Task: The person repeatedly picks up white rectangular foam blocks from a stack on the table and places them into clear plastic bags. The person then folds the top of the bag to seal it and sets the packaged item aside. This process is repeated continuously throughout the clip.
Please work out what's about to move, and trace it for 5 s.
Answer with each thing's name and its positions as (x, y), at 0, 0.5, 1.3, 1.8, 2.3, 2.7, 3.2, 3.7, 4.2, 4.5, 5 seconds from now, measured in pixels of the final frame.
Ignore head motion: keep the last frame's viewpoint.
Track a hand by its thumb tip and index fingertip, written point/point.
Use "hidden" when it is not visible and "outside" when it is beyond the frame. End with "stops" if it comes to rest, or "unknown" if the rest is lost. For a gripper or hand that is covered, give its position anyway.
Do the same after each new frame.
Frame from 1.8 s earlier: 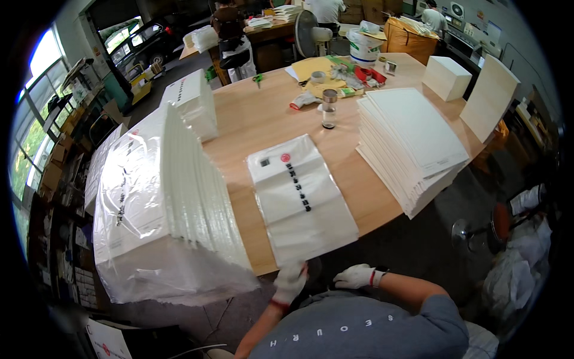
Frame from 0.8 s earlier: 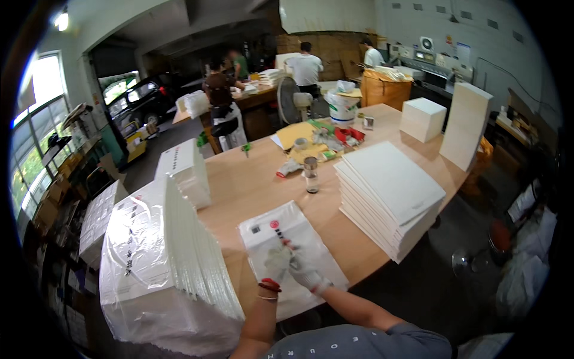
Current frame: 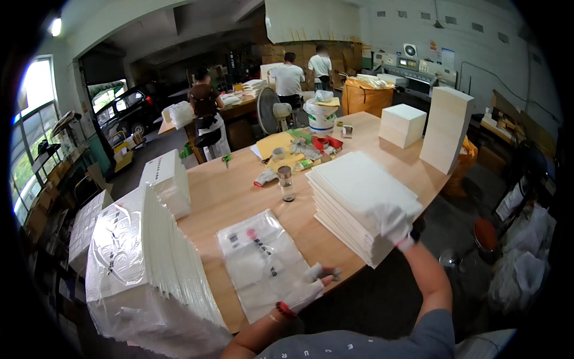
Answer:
clear printed plastic bag: (266, 264) (266, 264) (269, 260) (275, 279) (282, 293) (232, 280) (110, 248) (106, 252) (114, 241) stops
white rectangular sheet: (368, 188) (353, 254) (288, 293) (284, 297) (282, 292) (232, 278) (109, 246) (105, 250) (114, 240) stops
left hand: (331, 279)/(335, 269) (341, 308)/(326, 282) (296, 293)/(299, 282) (255, 310)/(251, 310) (266, 349)/(264, 347) (228, 341)/(223, 337) (115, 333)/(115, 328) (89, 267)/(84, 270) (115, 281)/(99, 264) (271, 334)/(269, 329) (280, 285)/(279, 287)
right hand: (373, 218)/(371, 216) (358, 278)/(356, 270) (311, 267)/(318, 260) (315, 297)/(315, 285) (347, 335)/(344, 327) (280, 305)/(272, 298) (181, 326)/(174, 322) (136, 291)/(132, 256) (170, 322)/(154, 304) (292, 336)/(293, 336) (285, 292)/(285, 299)

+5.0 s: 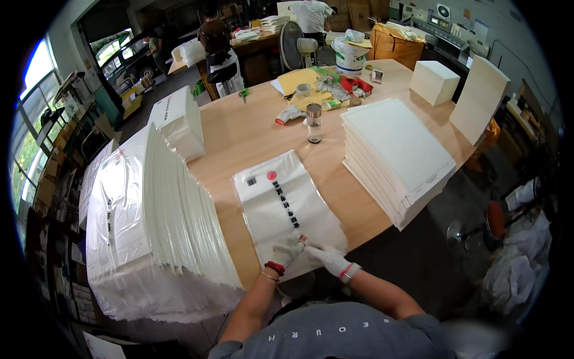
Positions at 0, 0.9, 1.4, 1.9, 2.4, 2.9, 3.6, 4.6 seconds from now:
clear printed plastic bag: (289, 212) (294, 214) (292, 221) (292, 221) (285, 215) (287, 221) (293, 204) (306, 250)
white rectangular sheet: (400, 144) (400, 144) (406, 172) (390, 213) (354, 238) (345, 232) (312, 238) (305, 247)
left hand: (302, 239)/(301, 240) (295, 208)/(286, 191) (371, 231)/(379, 227) (368, 286)/(367, 256) (315, 222)/(317, 216) (296, 194)/(298, 190) (273, 236)/(271, 227) (292, 305)/(291, 304)
right hand: (310, 249)/(307, 256) (390, 214)/(389, 203) (397, 232)/(396, 226) (373, 256)/(379, 243) (376, 273)/(373, 271) (371, 269)/(370, 261) (336, 213)/(341, 205) (369, 277)/(368, 269)

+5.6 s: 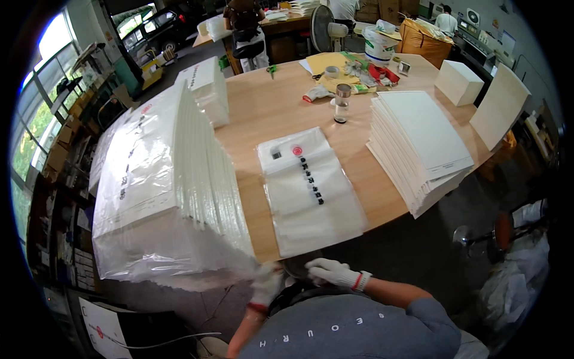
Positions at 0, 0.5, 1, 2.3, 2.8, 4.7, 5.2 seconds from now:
clear printed plastic bag: (311, 190) (311, 187) (312, 181) (309, 191) (313, 193) (321, 225) (130, 164)
white rectangular sheet: (424, 132) (424, 132) (424, 132) (398, 205) (419, 213) (320, 223) (130, 158)
left hand: (282, 270)/(280, 266) (322, 215)/(321, 221) (318, 169)/(320, 163) (372, 242)/(369, 225) (351, 207)/(346, 192) (310, 274)/(311, 271) (83, 240)/(85, 236)
right hand: (313, 270)/(309, 267) (337, 230)/(332, 232) (311, 197)/(309, 189) (426, 220)/(421, 212) (409, 247)/(416, 234) (356, 259)/(349, 258) (184, 241)/(176, 240)

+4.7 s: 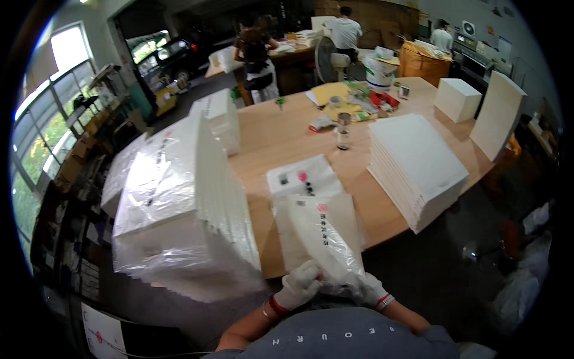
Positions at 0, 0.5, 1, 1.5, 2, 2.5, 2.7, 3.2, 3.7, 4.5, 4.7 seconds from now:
clear printed plastic bag: (325, 241) (156, 176) (160, 168) stops
white rectangular sheet: (325, 239) (156, 172) (160, 168) stops
clear printed plastic bag: (305, 182) (305, 182) (305, 182) (316, 203) (316, 205) (324, 206) (318, 208) (318, 208) (310, 210) (310, 207) (315, 209)
white rectangular sheet: (421, 153) (421, 153) (421, 153) (421, 153) (421, 153) (424, 151) (427, 150) (403, 212) (364, 226) (318, 248) (321, 242)
left hand: (312, 281)/(313, 279) (106, 233)/(108, 230) (329, 261)/(327, 259) (322, 227)/(319, 232) (334, 185)/(331, 176) (339, 204)/(336, 185) (375, 231)/(376, 219) (373, 256)/(372, 243) (326, 197)/(318, 183) (315, 238)/(318, 229) (289, 233)/(286, 225)
right hand: (359, 273)/(352, 273) (202, 238)/(193, 239) (345, 280)/(342, 279) (334, 235)/(333, 232) (321, 215)/(322, 208) (425, 199)/(430, 183) (431, 187)/(433, 183) (418, 239)/(418, 230) (382, 258)/(383, 246) (341, 228)/(344, 216) (351, 220)/(354, 210)

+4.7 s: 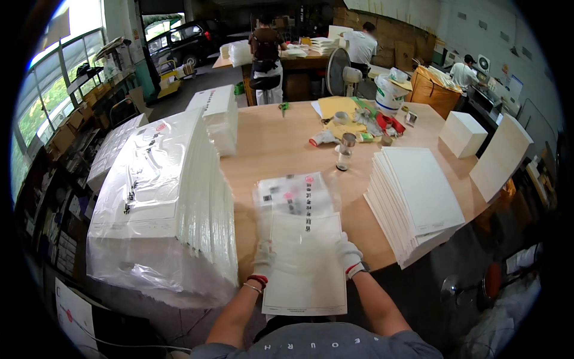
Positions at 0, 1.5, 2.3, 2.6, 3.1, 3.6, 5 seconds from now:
clear printed plastic bag: (304, 229) (302, 255) (296, 252) (297, 251) (297, 252) (312, 269) (143, 176)
white rectangular sheet: (305, 264) (303, 259) (297, 257) (297, 258) (298, 255) (313, 269) (143, 173)
left hand: (274, 250)/(272, 242) (268, 315)/(268, 314) (273, 317)/(273, 316) (272, 314)/(271, 313) (276, 313)/(269, 312) (277, 332)/(272, 328) (137, 286)/(141, 281)
right hand: (339, 245)/(344, 234) (330, 206)/(328, 210) (314, 199)/(314, 198) (334, 197)/(331, 196) (309, 305)/(305, 294) (347, 315)/(348, 304) (230, 286)/(222, 276)

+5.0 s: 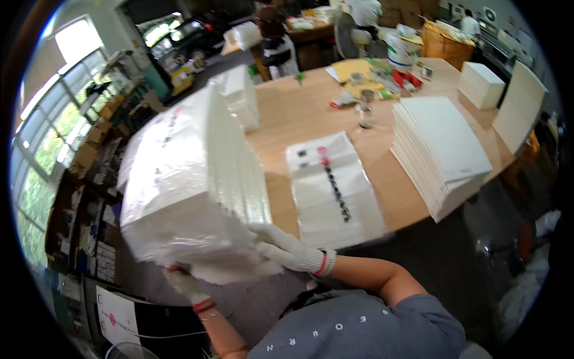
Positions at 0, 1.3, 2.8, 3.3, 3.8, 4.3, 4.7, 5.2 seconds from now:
clear printed plastic bag: (335, 190) (343, 181) (340, 191) (337, 187) (338, 187) (342, 219) (346, 220) (333, 208)
white rectangular sheet: (447, 136) (447, 136) (424, 203) (381, 222) (354, 227) (345, 234) (345, 219) (333, 203)
left hand: (175, 268)/(179, 262) (350, 181)/(351, 174) (401, 268)/(406, 236) (366, 183)/(369, 174) (344, 215)/(343, 205) (314, 265)/(309, 266) (317, 274)/(313, 274) (317, 264)/(320, 258)
right hand: (263, 248)/(255, 240) (345, 200)/(346, 189) (412, 239)/(417, 226) (400, 265)/(402, 256) (384, 201)/(387, 198) (383, 269)/(388, 246) (386, 262)/(387, 254) (365, 242)/(356, 238)

